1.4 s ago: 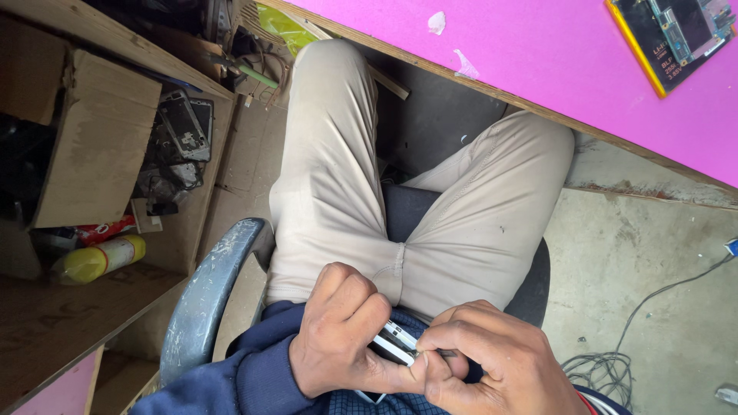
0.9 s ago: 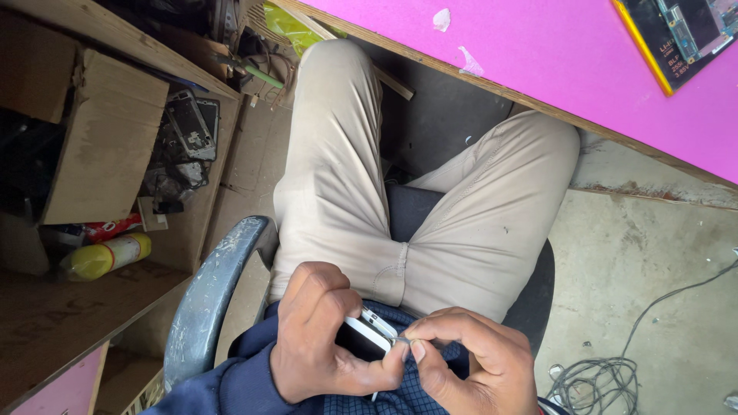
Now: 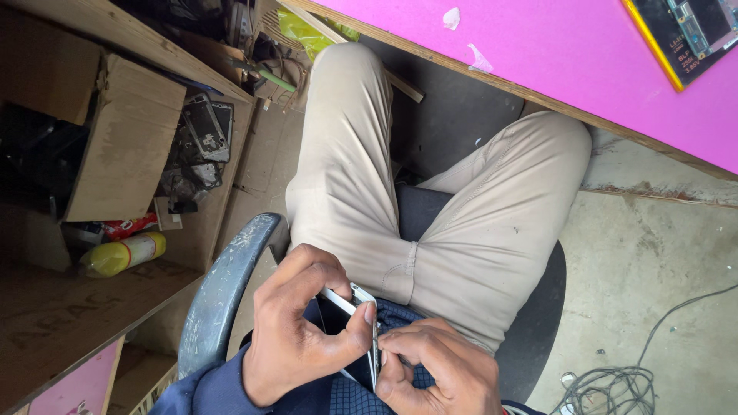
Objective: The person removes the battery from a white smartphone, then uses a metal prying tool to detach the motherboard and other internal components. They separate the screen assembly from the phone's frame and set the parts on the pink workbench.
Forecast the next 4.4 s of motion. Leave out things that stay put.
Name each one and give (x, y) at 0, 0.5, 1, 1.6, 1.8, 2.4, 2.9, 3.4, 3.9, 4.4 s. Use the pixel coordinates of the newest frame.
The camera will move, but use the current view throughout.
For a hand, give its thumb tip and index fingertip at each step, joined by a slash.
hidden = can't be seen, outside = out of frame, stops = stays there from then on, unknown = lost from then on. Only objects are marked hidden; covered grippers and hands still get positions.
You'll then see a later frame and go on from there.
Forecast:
white smartphone frame: (369, 329) (352, 322) (330, 318) (323, 287) (332, 289) (381, 276) (407, 272) (419, 283) (429, 292) (371, 265)
phone screen assembly: (338, 317) (326, 328) (307, 320) (281, 284) (295, 292) (340, 265) (346, 274) (338, 272) (332, 274) (312, 228)
small metal prying blade: (377, 342) (397, 337) (426, 255) outside stops
left hand: (366, 309)/(343, 293) (324, 286)/(330, 272) (292, 239)/(314, 260) (250, 199)/(297, 222) (249, 219)/(298, 229) (324, 337)/(349, 173) (330, 328)/(357, 192) (318, 329)/(340, 195) (314, 329)/(335, 191) (348, 264)/(332, 154)
right hand: (387, 356)/(392, 340) (416, 344)/(415, 330) (576, 139)/(588, 126) (559, 77)/(618, 27) (386, 307)/(422, 199) (356, 344)/(409, 235) (365, 334)/(423, 236) (366, 340)/(433, 241) (371, 341)/(434, 243) (355, 324)/(427, 264)

